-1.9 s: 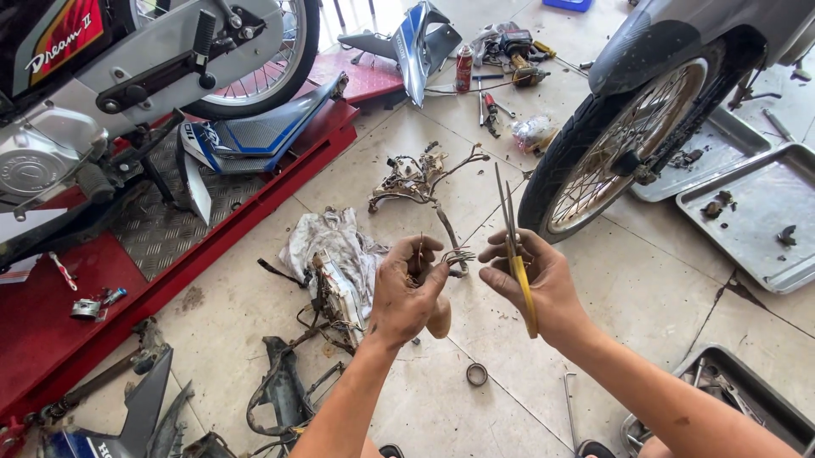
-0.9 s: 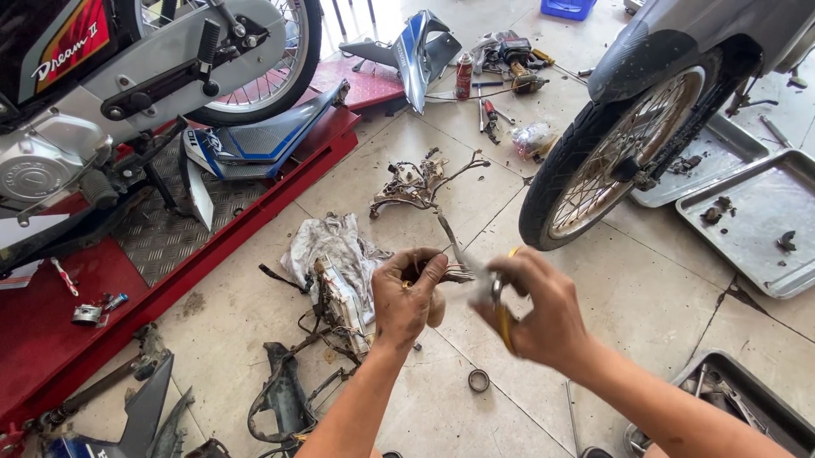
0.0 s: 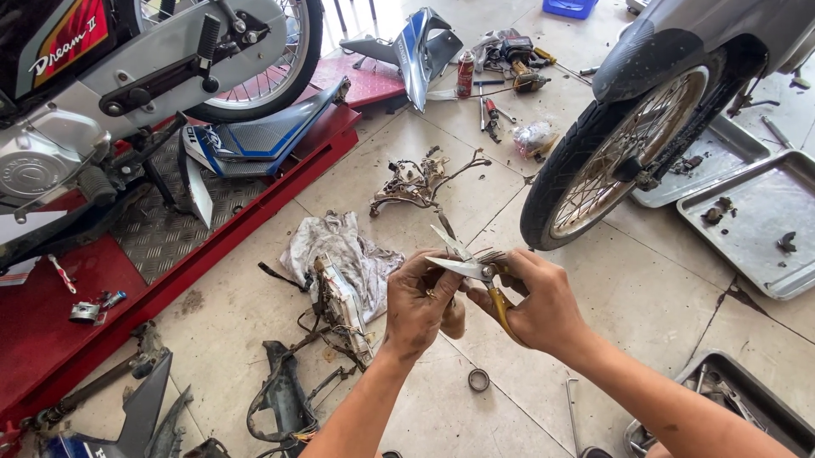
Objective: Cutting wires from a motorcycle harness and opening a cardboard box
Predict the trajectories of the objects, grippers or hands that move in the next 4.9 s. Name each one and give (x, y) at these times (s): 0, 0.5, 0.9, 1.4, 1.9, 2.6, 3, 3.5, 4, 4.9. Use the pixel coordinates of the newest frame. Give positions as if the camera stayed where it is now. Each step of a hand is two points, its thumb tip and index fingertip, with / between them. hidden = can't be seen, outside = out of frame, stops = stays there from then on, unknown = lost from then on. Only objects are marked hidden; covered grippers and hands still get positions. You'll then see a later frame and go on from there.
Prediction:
yellow-handled scissors: (485, 276) (485, 277) (486, 274) (486, 276) (488, 277) (486, 282) (488, 282) (477, 287) (493, 265) (478, 295)
left hand: (465, 267)/(462, 263) (464, 272)/(460, 268) (463, 265)/(462, 262) (463, 267)/(463, 272) (459, 269)/(461, 279) (457, 267)/(459, 285) (445, 261)/(450, 283) (477, 277)/(439, 291) (469, 265)/(425, 287) (475, 290)/(434, 296)
right hand: (461, 289)/(485, 275) (477, 287)/(486, 276) (502, 277)/(488, 260) (507, 274)/(488, 251) (506, 276)/(485, 253) (479, 299)/(491, 295) (480, 299)/(472, 281) (476, 309)/(463, 278) (475, 289)/(473, 262) (478, 319)/(462, 285)

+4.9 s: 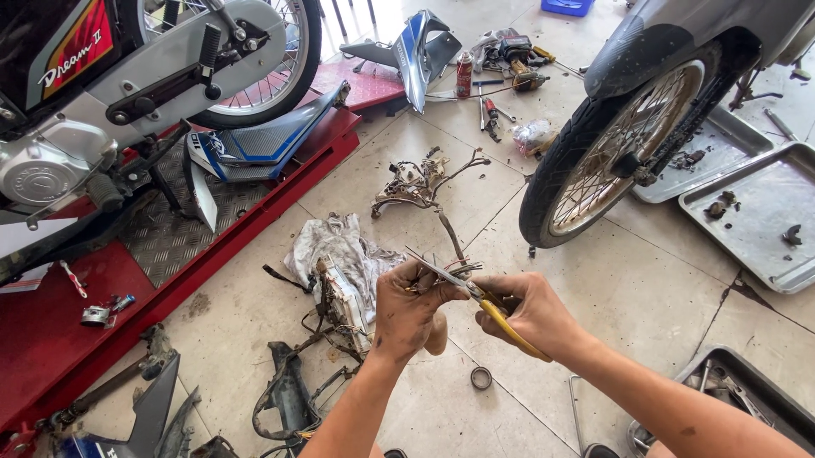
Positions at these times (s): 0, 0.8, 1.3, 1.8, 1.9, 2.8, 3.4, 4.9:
yellow-handled scissors: (478, 294) (487, 285) (483, 283) (484, 281) (482, 282) (486, 279) stops
left hand: (474, 289)/(433, 295) (474, 294)/(427, 291) (437, 268)/(445, 263) (439, 267)/(443, 267) (438, 266)/(442, 264) (452, 275)/(437, 262) (455, 267)/(452, 265) (451, 267)/(452, 266)
right hand: (477, 318)/(461, 284) (473, 305)/(468, 281) (470, 302)/(465, 278) (467, 305)/(463, 281) (468, 305)/(465, 282) (498, 286)/(477, 261) (506, 282)/(482, 250) (508, 280)/(483, 247)

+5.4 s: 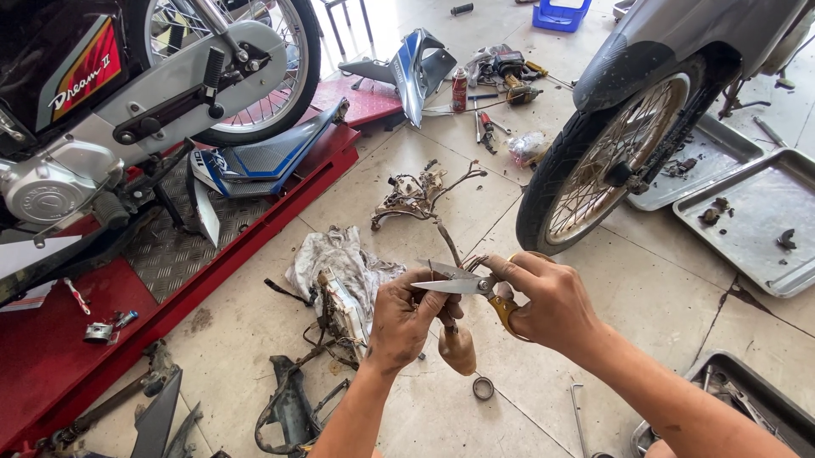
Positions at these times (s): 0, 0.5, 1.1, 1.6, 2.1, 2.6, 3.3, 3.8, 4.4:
yellow-handled scissors: (484, 286) (484, 287) (485, 288) (481, 290) (489, 292) (497, 293) (496, 294) (501, 298) (494, 302)
left hand: (452, 283)/(456, 285) (449, 283)/(455, 289) (448, 282)/(454, 290) (451, 284)/(449, 279) (463, 292)/(453, 282) (465, 288)/(459, 283) (466, 290)/(460, 286) (459, 281)/(463, 289) (476, 289)/(454, 283)
right hand: (507, 283)/(480, 258) (508, 284)/(482, 258) (509, 285)/(481, 258) (505, 290)/(476, 262) (506, 291)/(483, 270) (512, 294)/(488, 272) (505, 301)/(485, 280) (500, 307)/(485, 284) (487, 332)/(476, 293)

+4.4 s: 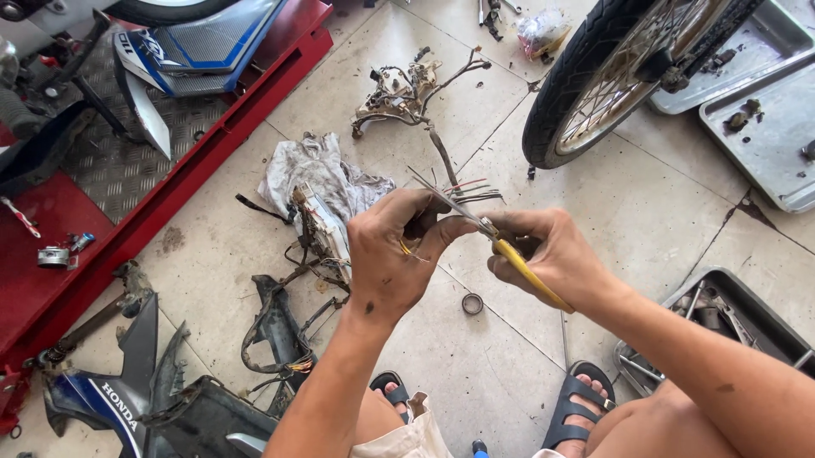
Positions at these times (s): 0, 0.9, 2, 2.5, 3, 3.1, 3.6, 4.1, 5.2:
yellow-handled scissors: (490, 230) (479, 235) (521, 206) (522, 193) (503, 222) (498, 224) (479, 230) (481, 220) (491, 220)
left hand: (472, 218)/(445, 210) (465, 214)/(438, 214) (464, 212)/(435, 186) (479, 223)/(459, 215) (451, 202)/(434, 197) (448, 197)/(428, 194) (427, 195)/(415, 191) (446, 204)/(440, 202) (460, 222)/(460, 212)
right hand: (481, 264)/(470, 219) (471, 271)/(456, 232) (483, 220)/(494, 181) (471, 221)/(493, 186) (478, 221)/(492, 195) (469, 235)/(484, 207) (447, 254)/(467, 223) (453, 235)/(474, 208) (494, 214)/(490, 197)

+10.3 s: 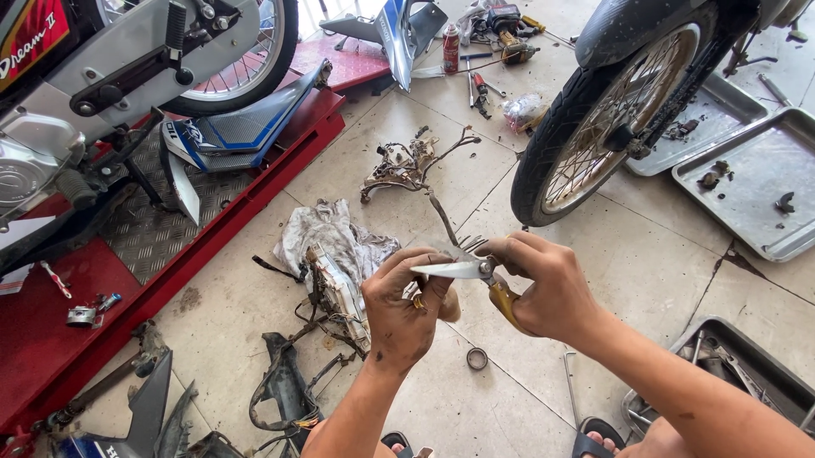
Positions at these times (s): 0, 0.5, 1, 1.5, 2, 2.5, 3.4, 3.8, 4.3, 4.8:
yellow-handled scissors: (485, 271) (485, 273) (483, 273) (477, 284) (474, 279) (472, 275) (475, 296) (479, 280) (476, 286) (461, 292)
motorcycle wiring harness with tan boot: (452, 237) (446, 239) (433, 242) (440, 253) (437, 249) (440, 246) (443, 254) (444, 254) (445, 253) (463, 253)
left hand: (461, 269)/(455, 261) (450, 259)/(457, 270) (443, 261)/(448, 285) (477, 284)/(442, 281) (461, 277)/(442, 267) (427, 261)/(434, 260) (472, 290)/(422, 301) (470, 283)/(426, 298) (481, 292)/(423, 296) (446, 291)/(436, 287)
right hand: (493, 270)/(476, 253) (477, 292)/(471, 272) (471, 291)/(472, 272) (473, 319)/(460, 282) (465, 307)/(457, 278) (469, 295)/(460, 268) (465, 331)/(457, 300) (465, 328)/(463, 304) (470, 314)/(462, 289) (461, 320)/(455, 306)

